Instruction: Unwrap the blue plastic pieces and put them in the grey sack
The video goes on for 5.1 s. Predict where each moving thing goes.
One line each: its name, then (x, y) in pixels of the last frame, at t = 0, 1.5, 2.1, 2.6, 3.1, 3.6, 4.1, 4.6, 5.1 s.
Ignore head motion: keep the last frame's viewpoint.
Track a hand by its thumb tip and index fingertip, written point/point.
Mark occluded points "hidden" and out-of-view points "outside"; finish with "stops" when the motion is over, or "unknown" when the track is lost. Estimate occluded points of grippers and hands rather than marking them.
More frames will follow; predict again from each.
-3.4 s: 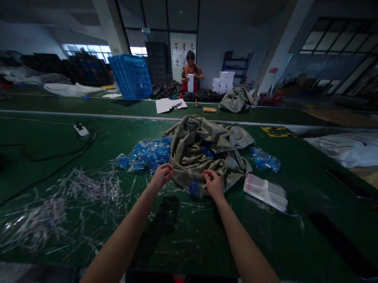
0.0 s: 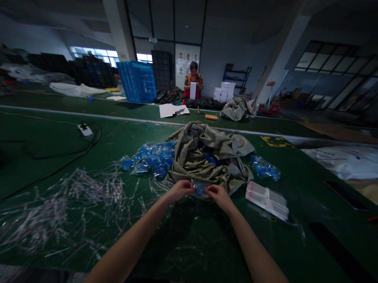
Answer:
blue plastic piece: hidden (213, 158) (201, 177) stops
clear plastic bag: (259, 230) (269, 222) (235, 207) (193, 204) (183, 203) (184, 205) (183, 204) (187, 187) (194, 195)
left hand: (196, 191)/(193, 190) (214, 160)/(213, 156) (218, 201)/(221, 194) (181, 194)/(180, 199) (173, 196)/(172, 203) (175, 202)/(174, 201) (174, 196)/(173, 202) (190, 205)/(183, 201) (190, 198)/(190, 201)
right hand: (205, 190)/(205, 191) (261, 231)/(255, 226) (248, 205)/(238, 207) (215, 209)/(213, 210) (198, 201)/(198, 196) (199, 196)/(199, 201) (199, 200)/(192, 195) (196, 195)/(194, 199) (200, 196)/(201, 204)

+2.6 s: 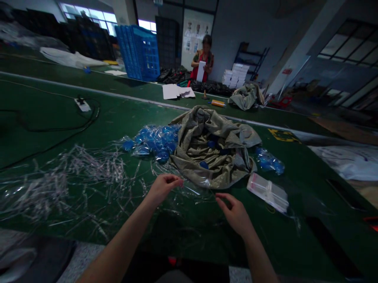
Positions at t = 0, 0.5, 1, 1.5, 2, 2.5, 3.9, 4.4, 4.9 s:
blue plastic piece: (204, 164) (204, 164) (204, 164) (204, 164) (204, 164) (204, 164) (203, 164) (223, 166) (206, 172)
clear plastic bag: (196, 191) (186, 190) (188, 192) (187, 191) (192, 175) (199, 183) (192, 163) (197, 165) (195, 166)
left hand: (184, 180)/(182, 184) (176, 182)/(174, 188) (179, 187)/(176, 186) (177, 181)/(175, 187) (193, 192)/(186, 187) (194, 186)/(194, 188) (186, 162)/(182, 164) (192, 164)/(188, 165) (197, 167)/(193, 168)
right hand: (218, 198)/(216, 198) (202, 189)/(202, 183) (203, 184)/(203, 189) (203, 188)/(195, 182) (200, 183)/(198, 187) (204, 185)/(205, 192) (207, 167)/(203, 160) (226, 170)/(221, 160) (206, 176)/(208, 170)

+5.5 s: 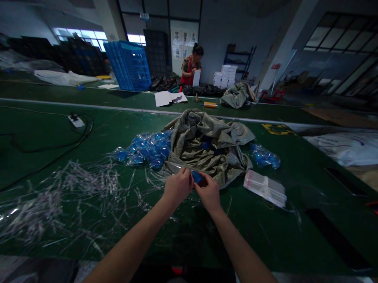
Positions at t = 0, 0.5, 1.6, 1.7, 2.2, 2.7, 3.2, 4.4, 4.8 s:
blue plastic piece: (197, 177) (195, 176) (193, 176) (193, 176) (194, 175) (194, 175) (193, 172) (200, 168) (191, 173)
clear plastic bag: (179, 170) (179, 169) (180, 170) (180, 170) (180, 168) (183, 166) (187, 165) (193, 168) (190, 172)
left hand: (191, 176)/(189, 176) (190, 175)/(188, 176) (186, 174)/(183, 175) (185, 173)/(183, 174) (188, 176)/(187, 176) (190, 178)/(189, 177) (194, 182)/(195, 179) (183, 177)/(188, 176) (184, 175)/(188, 170)
right hand: (195, 182)/(197, 173) (194, 182)/(198, 172) (193, 181)/(197, 175) (193, 181)/(197, 175) (195, 181)/(198, 173) (195, 181)/(196, 174) (195, 178)/(196, 174) (203, 174)/(206, 169) (195, 177)/(196, 168)

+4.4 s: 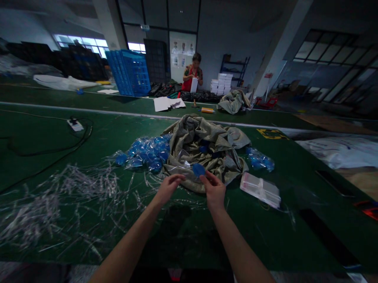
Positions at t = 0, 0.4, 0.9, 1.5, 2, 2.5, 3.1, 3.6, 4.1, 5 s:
blue plastic piece: (198, 170) (190, 174) (185, 170) (189, 173) (186, 171) (187, 174) (187, 181) (190, 185) stops
clear plastic bag: (192, 170) (188, 174) (185, 171) (189, 174) (188, 171) (189, 174) (188, 179) (190, 182) (194, 184) (192, 181)
left hand: (182, 179)/(187, 178) (184, 176)/(187, 171) (180, 175)/(185, 174) (181, 168)/(182, 166) (183, 164)/(185, 165) (184, 165)/(185, 167) (183, 167)/(182, 169) (185, 171)/(183, 170) (198, 172)/(200, 171) (171, 156)/(171, 157)
right hand: (201, 176)/(204, 171) (194, 178)/(195, 170) (195, 175)/(196, 172) (197, 169)/(196, 168) (198, 169)/(198, 170) (196, 172)/(195, 172) (198, 172)/(198, 173) (199, 171)/(198, 172) (200, 174)/(197, 171) (202, 172)/(200, 172)

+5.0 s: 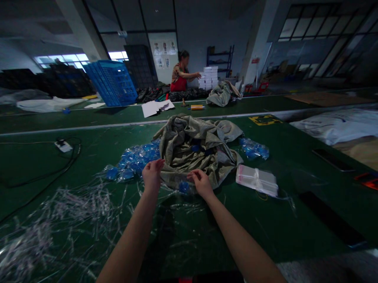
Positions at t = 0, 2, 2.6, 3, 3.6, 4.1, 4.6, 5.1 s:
right hand: (192, 174)/(190, 174) (192, 176)/(190, 176) (190, 178)/(193, 175) (192, 182)/(195, 177) (190, 185)/(193, 180) (189, 187)/(191, 180) (219, 207)/(220, 205) (191, 212)/(193, 203)

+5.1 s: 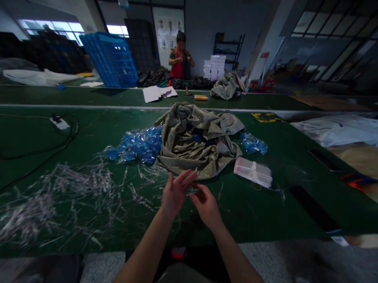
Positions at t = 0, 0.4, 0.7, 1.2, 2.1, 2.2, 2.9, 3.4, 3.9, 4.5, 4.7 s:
blue plastic piece: hidden hidden hidden hidden hidden hidden hidden hidden (199, 137) (202, 159) (197, 164)
left hand: (172, 172)/(190, 171) (149, 179)/(165, 169) (123, 185)/(141, 169) (133, 195)/(158, 175) (151, 199)/(170, 179) (151, 198)/(170, 178) (147, 185)/(167, 168) (166, 172)/(162, 162) (198, 137)/(198, 133) (203, 161)/(204, 156) (196, 168)/(198, 162)
right hand: (192, 194)/(194, 186) (172, 197)/(168, 199) (150, 209)/(148, 202) (164, 197)/(166, 189) (177, 217)/(175, 195) (176, 216)/(172, 206) (187, 186)/(182, 184) (193, 198)/(185, 187) (217, 213)/(205, 200) (246, 178)/(246, 173) (247, 175)/(246, 174)

